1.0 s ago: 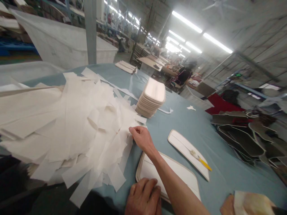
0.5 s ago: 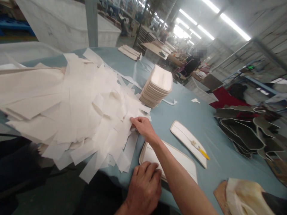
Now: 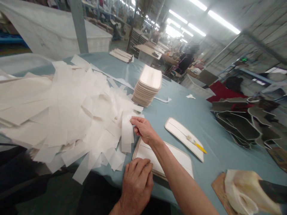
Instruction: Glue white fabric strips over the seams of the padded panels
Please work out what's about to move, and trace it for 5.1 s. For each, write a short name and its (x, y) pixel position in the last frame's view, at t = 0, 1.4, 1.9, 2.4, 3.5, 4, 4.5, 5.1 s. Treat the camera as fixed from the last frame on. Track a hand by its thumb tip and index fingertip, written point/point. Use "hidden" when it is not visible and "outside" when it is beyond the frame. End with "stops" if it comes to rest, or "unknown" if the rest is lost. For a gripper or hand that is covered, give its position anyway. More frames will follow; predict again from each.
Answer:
white fabric strip: (127, 128) (135, 135) (144, 132) (156, 151) (165, 160) (160, 160) (159, 161) (158, 163)
left hand: (148, 170)/(155, 165) (139, 135)/(130, 136) (133, 107)/(127, 113) unknown
right hand: (128, 120)/(130, 120) (137, 146)/(137, 155) (158, 163)/(160, 175) (173, 169)/(174, 183) (166, 162)/(167, 174) (156, 144)/(160, 153) (149, 143)/(152, 150) (149, 143)/(151, 148)

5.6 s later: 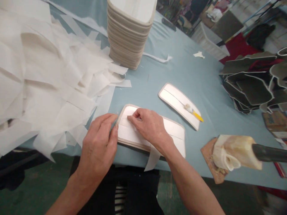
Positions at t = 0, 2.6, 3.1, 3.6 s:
white fabric strip: (143, 139) (183, 135) (161, 128) (157, 127)
right hand: (130, 116)/(133, 121) (199, 132)/(204, 139) (184, 133)/(187, 138) (182, 133)/(184, 137)

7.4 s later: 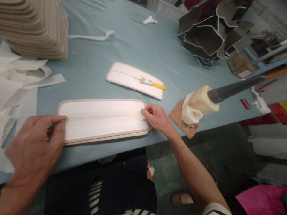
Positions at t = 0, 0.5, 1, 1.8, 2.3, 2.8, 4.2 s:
white fabric strip: (105, 117) (104, 118) (102, 118) (103, 119) (109, 119) (107, 119) (99, 120)
right hand: (143, 111)/(145, 115) (145, 112)/(146, 112) (129, 96)/(126, 93) (123, 102)/(119, 100) (125, 101)/(120, 100) (121, 106)/(117, 101) (158, 89)/(159, 81)

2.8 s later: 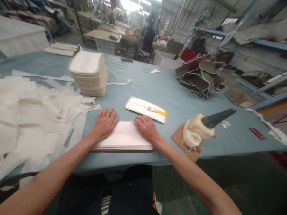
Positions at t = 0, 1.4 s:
left hand: (117, 119)/(116, 111) (128, 150)/(131, 133)
right hand: (134, 125)/(132, 122) (162, 115)/(162, 109)

